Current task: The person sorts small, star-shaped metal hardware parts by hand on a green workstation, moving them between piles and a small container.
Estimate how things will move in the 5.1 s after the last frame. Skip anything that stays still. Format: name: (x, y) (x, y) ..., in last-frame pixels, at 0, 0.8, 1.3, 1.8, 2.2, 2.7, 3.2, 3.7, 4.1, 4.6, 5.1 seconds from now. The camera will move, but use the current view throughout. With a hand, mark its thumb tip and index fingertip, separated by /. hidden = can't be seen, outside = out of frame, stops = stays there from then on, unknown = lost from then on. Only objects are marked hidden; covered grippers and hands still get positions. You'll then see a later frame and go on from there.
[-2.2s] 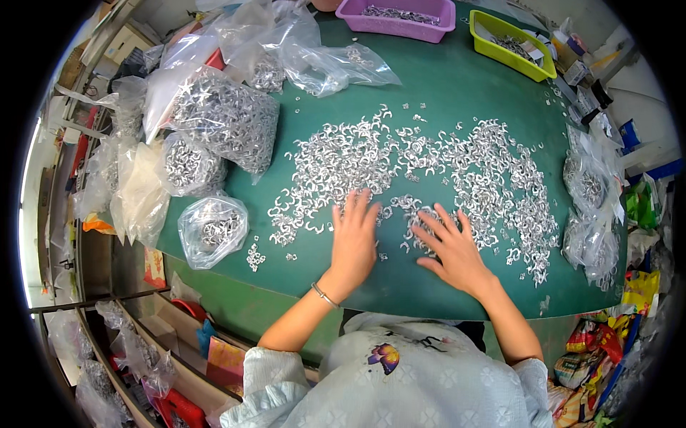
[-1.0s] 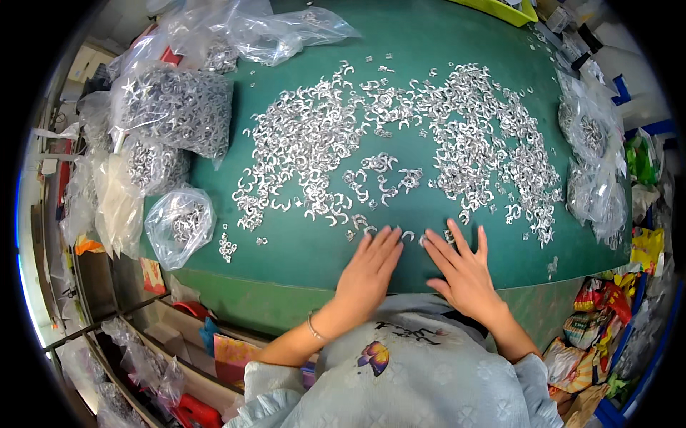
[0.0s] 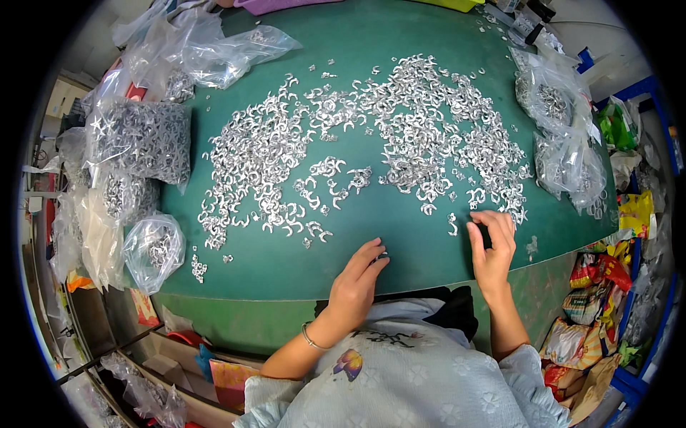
left hand: (373, 269)/(385, 259) (390, 264)/(398, 242) (400, 263)/(407, 236) (392, 235)/(406, 206) (384, 235)/(403, 203) (382, 241)/(404, 212) (355, 233)/(365, 204) (381, 236)/(410, 202) (356, 257)/(376, 221) (389, 268)/(405, 244) (326, 185)/(325, 166)
right hand: (463, 227)/(469, 218) (427, 224)/(429, 203) (417, 258)/(409, 240) (454, 215)/(458, 191) (419, 218)/(413, 190) (426, 202)/(420, 177) (422, 248)/(423, 207) (416, 267)/(411, 228) (423, 257)/(425, 217) (429, 249)/(431, 206) (412, 245)/(406, 202)

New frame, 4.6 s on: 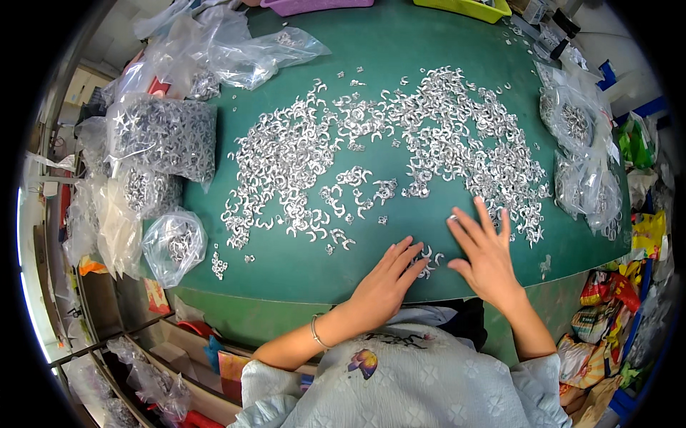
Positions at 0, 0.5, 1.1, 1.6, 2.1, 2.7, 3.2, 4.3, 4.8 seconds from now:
small bunch of crescent-shaped metal parts: (424, 262) (411, 261) stops
left hand: (407, 278)/(425, 256) (351, 192)/(352, 174) (360, 215)/(366, 198) (381, 231)/(393, 212) (399, 265)/(402, 256) (386, 243)/(388, 231) (394, 103)/(397, 83) (340, 214)/(348, 194) (391, 227)/(394, 205)
right hand: (447, 261)/(452, 220) (431, 257)/(429, 215) (433, 271)/(430, 229) (436, 258)/(428, 218) (436, 265)/(427, 241) (445, 256)/(441, 236) (463, 222)/(460, 198) (442, 236)/(439, 203) (430, 252)/(430, 218)

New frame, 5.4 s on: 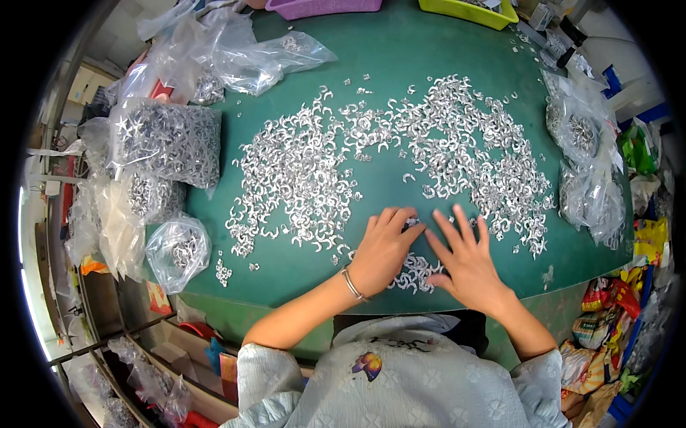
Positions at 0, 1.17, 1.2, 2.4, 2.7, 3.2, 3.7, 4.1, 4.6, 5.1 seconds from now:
left hand: (404, 241)/(422, 225) (397, 238)/(426, 206) (400, 234)/(429, 203) (411, 221)/(443, 192) (399, 237)/(427, 211) (398, 224)/(424, 194) (365, 209)/(379, 178) (356, 212)/(361, 180) (378, 249)/(410, 221) (395, 234)/(429, 200)
right hand: (431, 280)/(433, 235) (447, 237)/(450, 200) (447, 233)/(450, 197) (449, 238)/(452, 202) (442, 253)/(444, 214) (436, 226)/(435, 184) (498, 188)/(505, 159) (427, 251)/(422, 209) (436, 255)/(433, 210) (441, 235)/(444, 185)

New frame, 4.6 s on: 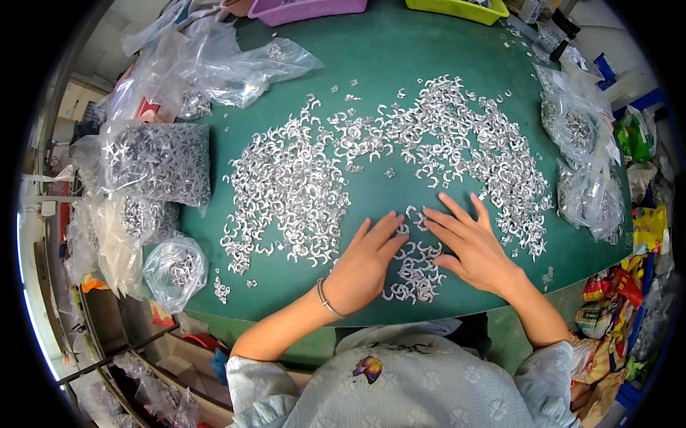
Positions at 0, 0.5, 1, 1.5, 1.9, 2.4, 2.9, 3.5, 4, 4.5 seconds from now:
left hand: (374, 260)/(405, 231) (391, 245)/(423, 208) (391, 243)/(423, 222) (388, 232)/(414, 209) (386, 238)/(414, 209) (407, 234)/(423, 202) (423, 258)/(438, 229) (414, 217)/(435, 183) (382, 200)/(389, 168) (396, 256)/(414, 227)
right hand: (434, 263)/(428, 218) (437, 243)/(439, 191) (428, 239)/(433, 194) (441, 238)/(440, 198) (439, 243)/(435, 204) (468, 221)/(475, 185) (448, 255)/(455, 205) (451, 255)/(460, 203) (443, 238)/(442, 195) (471, 250)/(442, 236)

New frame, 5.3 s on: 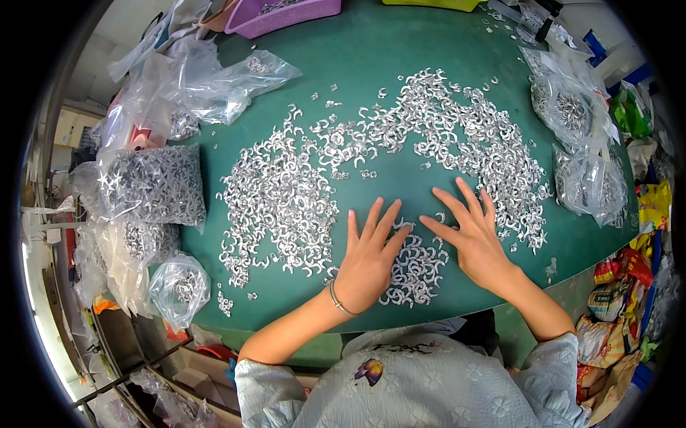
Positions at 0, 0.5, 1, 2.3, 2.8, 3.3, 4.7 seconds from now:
left hand: (384, 252)/(407, 228) (381, 251)/(401, 233) (402, 246)/(415, 215) (397, 180)/(415, 150) (383, 230)/(408, 189) (372, 247)/(404, 207) (405, 250)/(407, 202)
right hand: (460, 235)/(430, 223) (424, 222)/(426, 215) (421, 213)/(419, 206) (446, 192)/(441, 159) (440, 229)/(436, 182) (437, 259)/(440, 197) (434, 238)/(427, 188)

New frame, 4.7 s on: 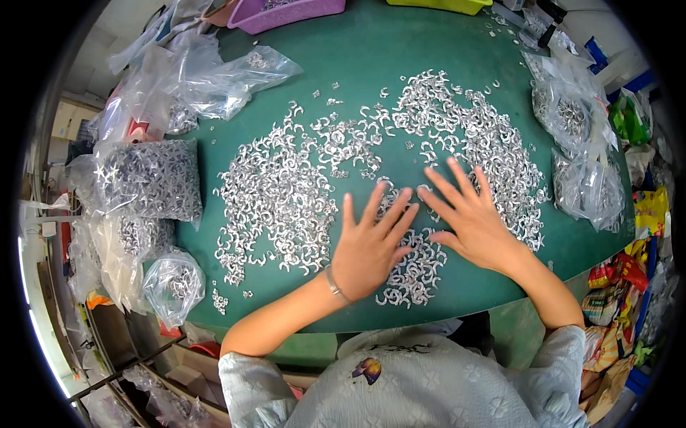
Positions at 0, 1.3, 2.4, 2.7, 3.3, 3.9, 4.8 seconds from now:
left hand: (402, 250)/(406, 202) (396, 255)/(398, 209) (398, 206)/(405, 171) (376, 185)/(373, 150) (391, 222)/(390, 180) (406, 247)/(407, 199) (411, 267)/(421, 222)
right hand: (432, 239)/(426, 189) (447, 219)/(448, 176) (439, 238)/(437, 182) (426, 191)/(429, 137) (431, 245)/(420, 192) (433, 244)/(427, 186) (451, 214)/(449, 174)

